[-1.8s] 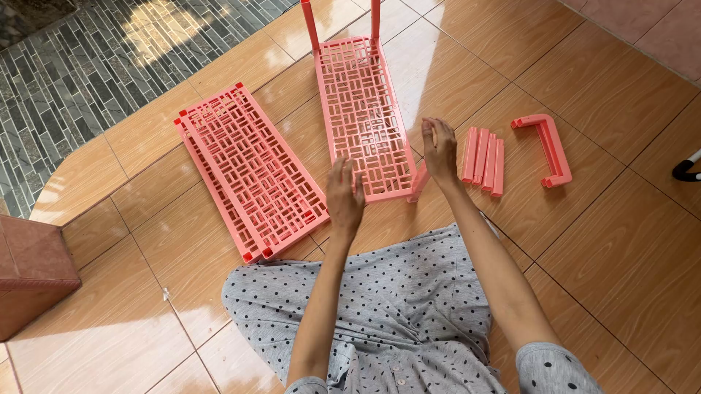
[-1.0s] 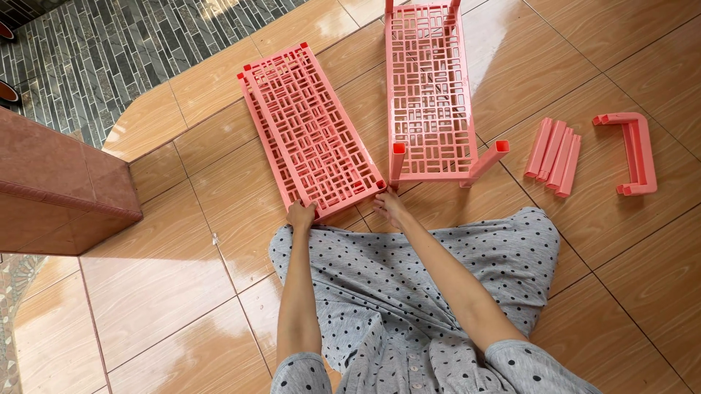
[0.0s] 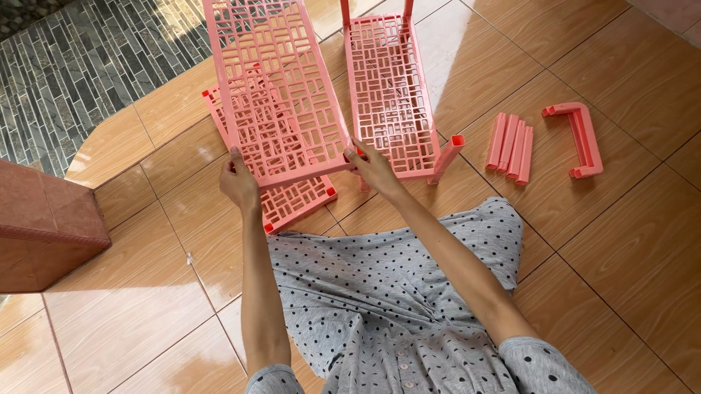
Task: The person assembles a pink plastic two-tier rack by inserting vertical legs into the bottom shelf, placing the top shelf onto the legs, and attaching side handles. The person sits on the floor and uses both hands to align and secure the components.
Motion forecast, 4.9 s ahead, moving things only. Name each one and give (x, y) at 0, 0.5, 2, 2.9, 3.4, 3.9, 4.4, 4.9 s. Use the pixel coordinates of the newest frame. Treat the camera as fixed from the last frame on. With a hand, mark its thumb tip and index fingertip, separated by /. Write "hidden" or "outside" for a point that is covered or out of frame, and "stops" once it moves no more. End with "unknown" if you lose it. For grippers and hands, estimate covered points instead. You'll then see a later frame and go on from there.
pink lattice shelf panel: (276, 82) (385, 55) (402, 64) (402, 63) (401, 67) (404, 62) (405, 60) (401, 55)
left hand: (232, 146)/(247, 166) (325, 104)/(341, 132) (351, 114)/(357, 123) (357, 118)/(358, 116) (360, 119)/(358, 117) (365, 119)/(362, 114) (362, 142)/(369, 138) (372, 163)/(368, 145)
right hand: (347, 152)/(354, 137) (455, 111)/(452, 97) (466, 117)/(462, 105) (466, 114)/(463, 104) (466, 113)/(463, 105) (471, 115)/(469, 107) (418, 96)/(430, 79) (303, 97)/(311, 49)

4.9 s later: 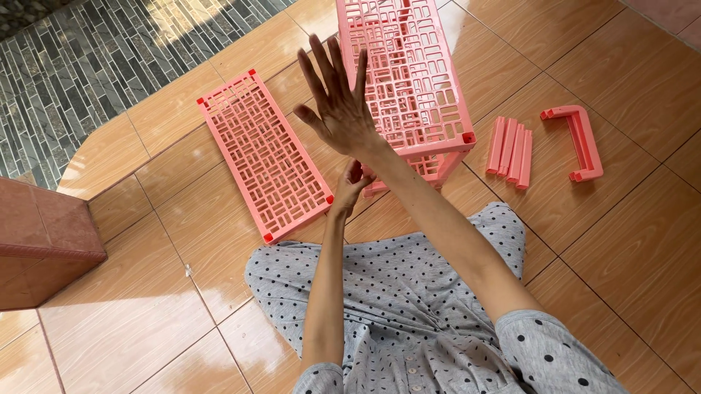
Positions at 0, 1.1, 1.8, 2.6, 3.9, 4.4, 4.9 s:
pink lattice shelf panel: (399, 66) (394, 56) (398, 58) (400, 63) (418, 97) (419, 87) (416, 91)
pink lattice rack base with legs: (390, 112) (390, 112) (390, 112) (394, 105) (407, 140) stops
left hand: (371, 173)/(367, 155) (367, 173)/(367, 158) (368, 173)/(368, 159) (379, 170)/(356, 162) (410, 199)/(412, 195) (409, 197)/(413, 195) (410, 198)/(418, 197)
right hand: (300, 110)/(307, 62) (337, 123)/(348, 147) (342, 118)/(353, 142) (449, 130)/(461, 107) (425, 172)/(439, 196) (422, 177)/(436, 200) (460, 134)/(453, 159)

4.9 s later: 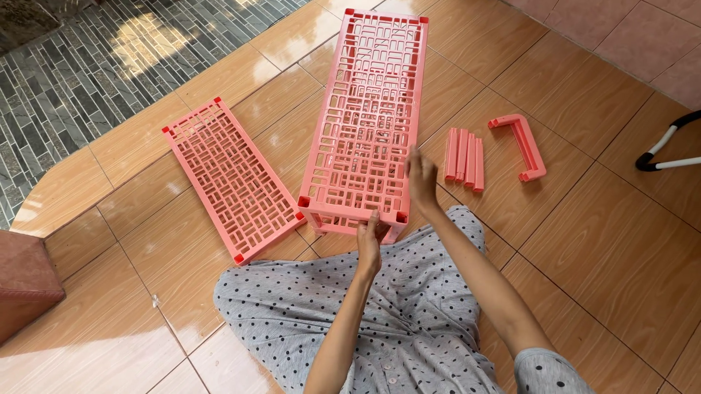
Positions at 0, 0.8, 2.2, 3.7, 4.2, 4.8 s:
pink lattice shelf panel: (371, 113) (331, 100) (379, 74) (347, 96) (352, 104) (350, 98)
pink lattice rack base with legs: (366, 155) (323, 181) (360, 129) (350, 146) stops
left hand: (373, 212)/(382, 210) (269, 143)/(277, 164) (428, 187)/(406, 163) (323, 183)/(306, 168) (350, 162)/(320, 137) (348, 161)/(318, 140)
right hand: (414, 150)/(410, 173) (436, 130)/(461, 92) (479, 157)/(462, 153) (408, 150)/(411, 152) (399, 147)/(423, 116) (388, 139)/(416, 105)

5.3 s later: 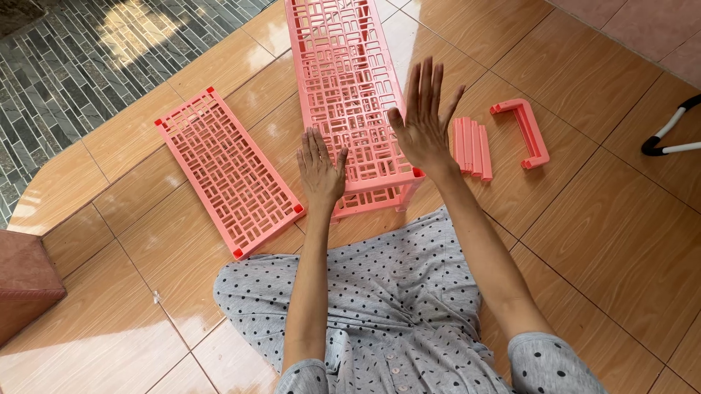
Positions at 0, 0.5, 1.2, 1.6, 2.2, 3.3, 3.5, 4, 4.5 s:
pink lattice shelf panel: (345, 82) (347, 85) (345, 91) (347, 91) (349, 89) (361, 95) (349, 90) (361, 96) (371, 103)
pink lattice rack base with legs: (350, 131) (350, 131) (350, 131) (350, 131) (350, 131) (358, 140) (347, 137) (357, 147) (368, 145)
left hand: (345, 150)/(314, 130) (323, 144)/(298, 133) (286, 192)/(324, 180) (288, 190)/(324, 177) (293, 191)/(323, 178) (298, 200)/(314, 190) (296, 189)/(306, 182) (277, 169)/(265, 167) (280, 141)/(265, 117)
right hand: (391, 118)/(417, 75) (382, 140)/(403, 106) (295, 134)/(318, 161) (295, 165)/(308, 186) (302, 156)/(312, 177) (350, 181)/(321, 154) (367, 173)/(330, 160) (428, 167)/(403, 158) (378, 159)/(376, 133)

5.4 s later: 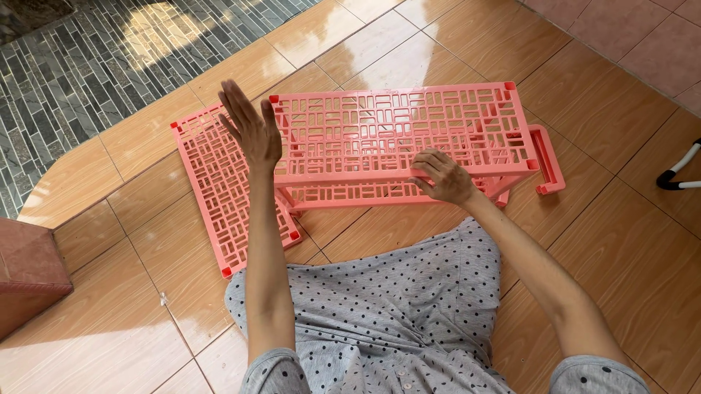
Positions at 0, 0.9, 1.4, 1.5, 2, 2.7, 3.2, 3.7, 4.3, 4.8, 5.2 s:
pink lattice shelf panel: (400, 131) (386, 132) (379, 131) (382, 133) (382, 140) (371, 153) (373, 143) (369, 142) (372, 145) stops
pink lattice rack base with legs: (392, 170) (390, 171) (385, 168) (388, 169) (385, 173) (381, 186) stops
pink square plastic leg: (504, 198) (504, 198) (504, 198) (505, 189) (524, 180) (552, 141) (543, 144) (543, 147) (536, 154) (531, 157) (528, 167)
left hand: (274, 109)/(240, 92) (369, 177)/(330, 198) (377, 169)/(359, 172) (378, 168)/(359, 172) (374, 180)/(362, 182) (390, 197)/(376, 200) (510, 180)/(514, 149) (516, 179)/(514, 162) (518, 184)/(514, 165) (525, 179)/(517, 161) (523, 179)/(515, 160)
right hand: (412, 179)/(415, 167) (495, 197)/(501, 176) (489, 198)/(501, 178) (487, 205)/(492, 180) (535, 184)/(539, 183) (593, 101)/(586, 85) (587, 117)/(571, 102) (582, 124)/(572, 105) (577, 135)/(565, 116) (574, 79)/(575, 62) (513, 95)/(543, 64)

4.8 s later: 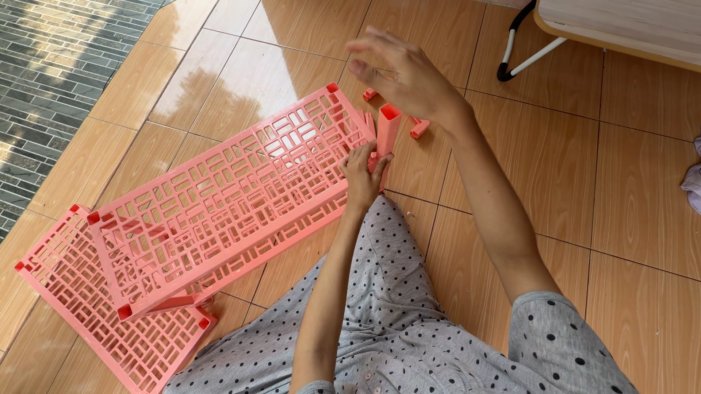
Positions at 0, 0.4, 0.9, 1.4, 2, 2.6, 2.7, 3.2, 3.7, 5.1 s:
pink lattice shelf panel: (239, 198) (241, 198) (240, 194) (241, 198) (239, 183) (201, 147) (201, 147) (203, 149) (186, 149) (165, 168)
pink lattice rack base with legs: (268, 222) (270, 224) (268, 218) (269, 222) (267, 213) (230, 181) (232, 182) (227, 186) (217, 185) (205, 216)
pink square plastic leg: (386, 134) (388, 144) (388, 135) (389, 133) (378, 121) (290, 215) (290, 215) (299, 208) (284, 214) (235, 249)
pink square plastic leg: hidden hidden hidden hidden hidden (373, 132) (373, 132) (374, 140) (346, 79) (117, 245)
left hand: (391, 156)/(377, 142) (390, 155)/(376, 141) (394, 158)/(379, 145) (391, 160)/(378, 143) (340, 176)/(301, 170) (272, 221)/(262, 183) (299, 214)/(286, 186) (315, 194)/(315, 214) (306, 203)/(300, 221) (251, 236)/(253, 246)
right hand: (359, 69)/(357, 47) (328, 97)/(341, 53) (330, 92)/(353, 49) (346, 65)/(358, 32) (378, 125)/(371, 130) (361, 154)/(364, 151) (369, 152)/(376, 139) (374, 154)/(384, 143) (369, 90)/(378, 80) (78, 204)/(121, 203)

